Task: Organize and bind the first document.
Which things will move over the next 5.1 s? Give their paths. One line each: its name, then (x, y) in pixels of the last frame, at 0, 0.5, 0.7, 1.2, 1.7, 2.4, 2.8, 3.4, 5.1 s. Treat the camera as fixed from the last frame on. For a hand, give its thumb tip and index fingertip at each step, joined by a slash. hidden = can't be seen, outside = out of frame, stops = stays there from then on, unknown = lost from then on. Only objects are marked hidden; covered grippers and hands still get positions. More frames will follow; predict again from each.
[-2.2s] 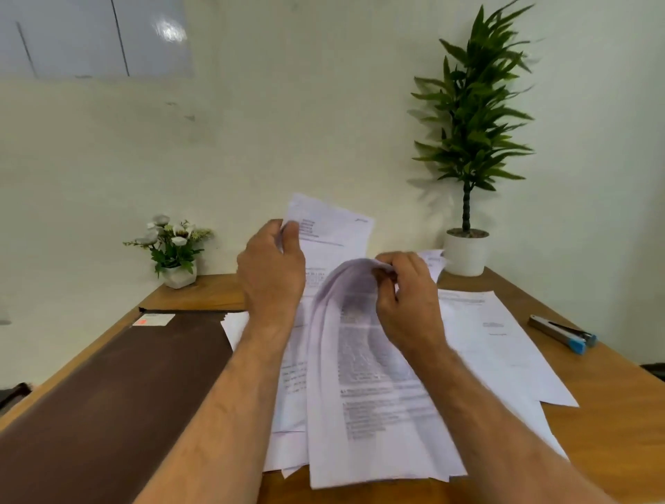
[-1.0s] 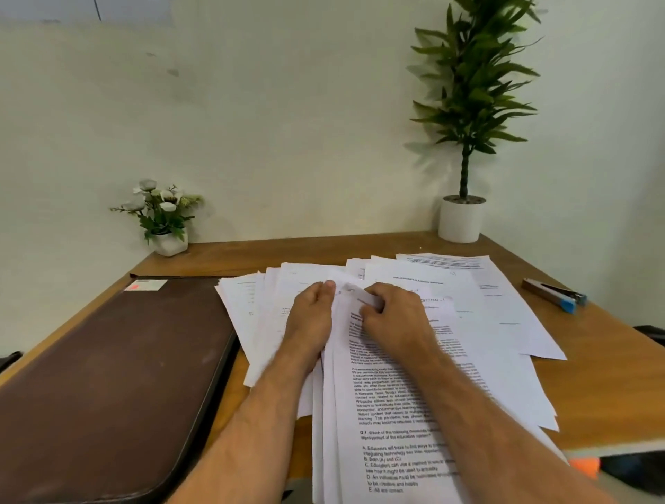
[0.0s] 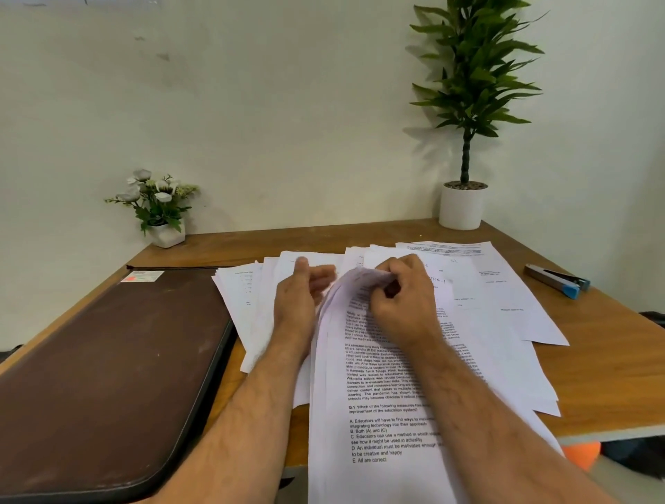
stack of printed pages: (382, 385) (395, 379) (403, 379) (402, 379) (400, 378) (384, 379) (383, 381) (386, 379) (388, 378)
printed sheet with circle diagram: (272, 299) (279, 309) (287, 301) stops
printed question sheet with header: hidden (381, 264) (394, 271) (406, 250) (408, 255) (336, 251) (337, 249) (434, 241) (373, 240)
left hand: (316, 263)/(338, 272) (364, 283)/(357, 269) (375, 280)/(366, 268) (406, 285)/(404, 289) (393, 283)/(369, 263) (320, 272)/(307, 267) (319, 268)/(311, 266) (392, 268)/(376, 281) (355, 232)/(352, 250)
right hand: (376, 285)/(375, 283) (418, 272)/(418, 267) (427, 267)/(428, 265) (424, 264)/(428, 264) (422, 269)/(424, 274) (388, 284)/(387, 276) (386, 284)/(386, 276) (388, 278)/(391, 269) (384, 296)/(392, 287)

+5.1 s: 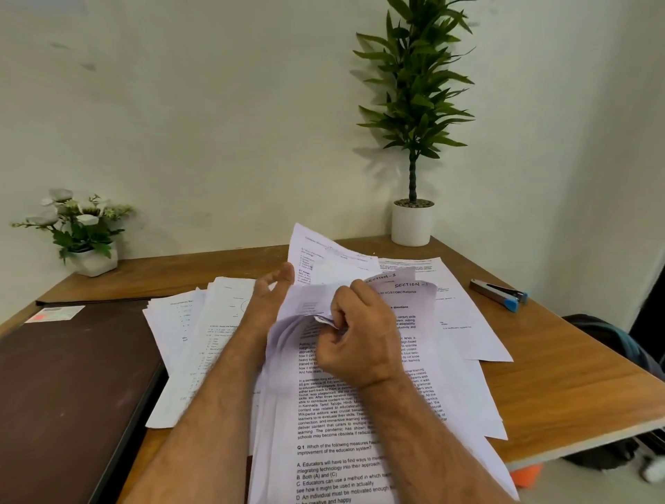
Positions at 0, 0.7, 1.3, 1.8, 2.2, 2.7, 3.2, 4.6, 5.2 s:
stack of printed pages: (338, 416) (341, 416) (354, 399) (351, 406) (355, 404) (348, 405) (346, 409) (350, 402) (352, 402)
printed sheet with circle diagram: (213, 343) (213, 343) (213, 343) (213, 343) (213, 343) (213, 343) (213, 343) (242, 322) (249, 252)
printed question sheet with header: (322, 262) (312, 258) (320, 260) (337, 251) (379, 245) (407, 270) (409, 276) hidden (331, 250)
printed sheet with table: (320, 276) (320, 276) (320, 276) (320, 276) (320, 276) (329, 297) (313, 290) (320, 279) (287, 274)
left hand: (301, 256)/(301, 273) (292, 279)/(285, 283) (306, 287)/(323, 276) (340, 319)/(322, 282) (327, 297)/(340, 287) (314, 308)/(290, 289) (268, 297)/(271, 299) (210, 286)/(203, 280) (237, 250)/(228, 252)
right hand: (333, 324)/(339, 315) (336, 332)/(346, 320) (330, 314)/(329, 266) (328, 330)/(335, 312) (329, 336)/(339, 323) (332, 333)/(347, 328) (340, 334)/(353, 327) (332, 312)/(335, 304) (336, 305)/(332, 298)

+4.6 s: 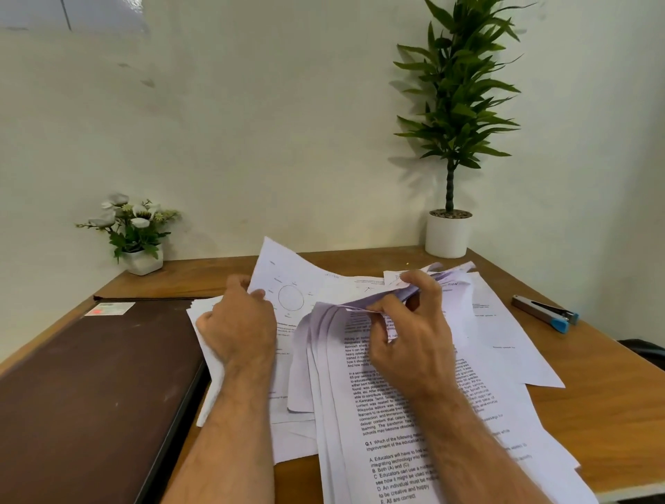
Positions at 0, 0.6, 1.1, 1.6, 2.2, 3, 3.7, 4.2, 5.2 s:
stack of printed pages: (387, 416) (388, 415) (318, 224) (354, 372) (363, 433) (365, 433) stops
printed sheet with circle diagram: (283, 327) (297, 260) (237, 9) hidden hidden hidden hidden hidden hidden
printed question sheet with header: hidden (373, 260) hidden hidden (356, 289) (356, 289) (405, 275) (381, 258) (410, 230)
printed sheet with table: (359, 288) (327, 282) hidden hidden (307, 305) (307, 305) (358, 316) (326, 290) (323, 278)
left hand: (250, 290)/(244, 283) (279, 256)/(270, 258) (240, 97)/(249, 116) (295, 259)/(289, 250) (292, 336)/(300, 321) (310, 343)/(298, 342) (314, 344)/(322, 321) (294, 322)/(299, 318) (283, 316)/(274, 329)
right hand: (369, 322)/(373, 314) (373, 315)/(369, 308) (355, 122)/(346, 109) (343, 246)/(345, 248) (348, 345)/(352, 336) (359, 335)/(361, 328) (354, 342)/(365, 335) (370, 336)/(367, 332) (370, 334)/(360, 322)

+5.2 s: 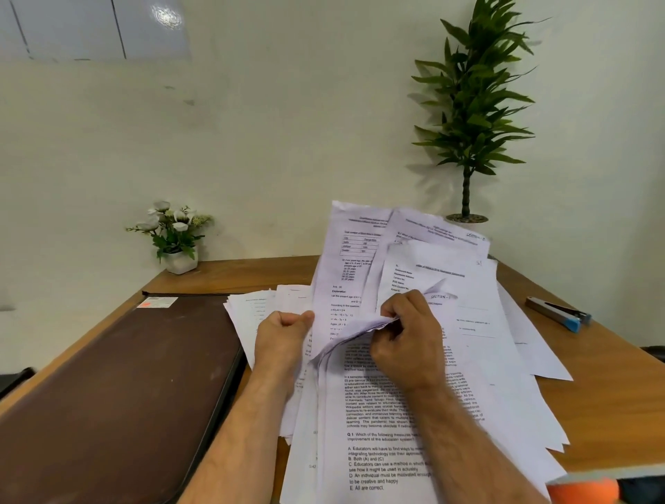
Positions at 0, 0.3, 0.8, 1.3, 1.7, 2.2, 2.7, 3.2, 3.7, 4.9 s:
stack of printed pages: (387, 410) (373, 399) (363, 400) (362, 396) (354, 347) (315, 207) (350, 234) (368, 322) (360, 348) (338, 227)
printed question sheet with header: (426, 234) (382, 257) (392, 249) (375, 276) hidden hidden hidden hidden hidden hidden
printed sheet with table: (348, 275) (319, 281) (320, 276) (320, 284) (359, 231) hidden hidden hidden hidden hidden
printed sheet marked Section 6: (294, 298) (282, 294) (261, 288) (287, 278) (278, 236) (271, 51) (265, 77) (263, 210) hidden hidden
left hand: (310, 310)/(302, 322) (290, 321)/(276, 300) (248, 309)/(257, 313) (291, 298)/(279, 310) (230, 215)/(243, 220) (189, 82)/(199, 75) (201, 134)/(197, 104) (286, 253)/(268, 202) (291, 278)/(297, 268) (304, 208)/(294, 202)
right hand: (389, 327)/(380, 316) (357, 315)/(347, 296) (351, 323)/(343, 306) (339, 325)/(340, 306) (372, 265)/(358, 249) (356, 120)/(340, 96) (330, 122)/(319, 101) (341, 208)/(331, 188) (342, 247)/(357, 187) (374, 204)/(380, 192)

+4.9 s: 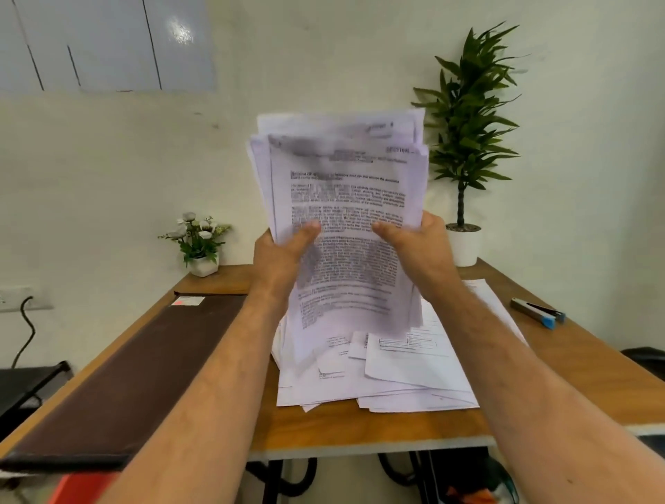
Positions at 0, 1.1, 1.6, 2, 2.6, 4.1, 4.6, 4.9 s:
stack of printed pages: (345, 239) (350, 277) (354, 256) (350, 267) (354, 280) (372, 364) (375, 376) (375, 381)
left hand: (319, 224)/(310, 219) (304, 211)/(316, 247) (321, 213)/(322, 209) (298, 180)/(309, 226) (304, 227)/(315, 230) (305, 296)/(303, 288) (366, 341)/(347, 307) (356, 334)/(352, 332)
right hand: (373, 221)/(378, 211) (375, 250)/(380, 243) (379, 224)/(388, 214) (383, 229)/(386, 224) (382, 231)/(383, 231) (389, 304)/(389, 293) (397, 317)/(389, 300) (399, 305)/(407, 279)

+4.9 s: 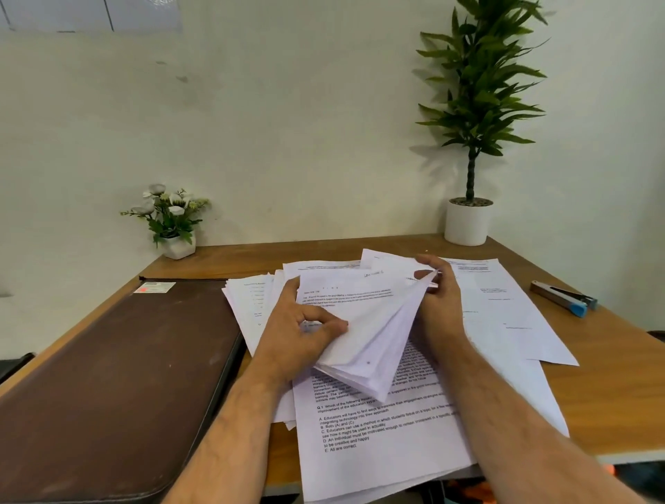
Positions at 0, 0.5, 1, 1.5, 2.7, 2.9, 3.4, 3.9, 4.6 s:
stack of printed pages: (376, 385) (375, 375) (373, 373) (357, 379) (345, 379) (346, 378) (349, 377) (348, 375) (348, 370)
printed sheet with answer explanations: hidden hidden hidden hidden (312, 271) (312, 271) (312, 271) (315, 282) (296, 276)
left hand: (353, 328)/(347, 325) (327, 304)/(330, 276) (310, 289)/(323, 291) (309, 298)/(296, 263) (320, 290)/(325, 293) (324, 292)/(324, 294) (326, 294)/(332, 291) (299, 288)/(288, 271) (259, 264)/(263, 269)
right hand: (404, 291)/(414, 260) (405, 297)/(408, 276) (381, 268)/(393, 234) (318, 279)/(312, 269) (338, 297)/(343, 301) (339, 301)/(344, 302) (341, 305)/(349, 305) (344, 304)/(358, 305) (356, 294)/(366, 295)

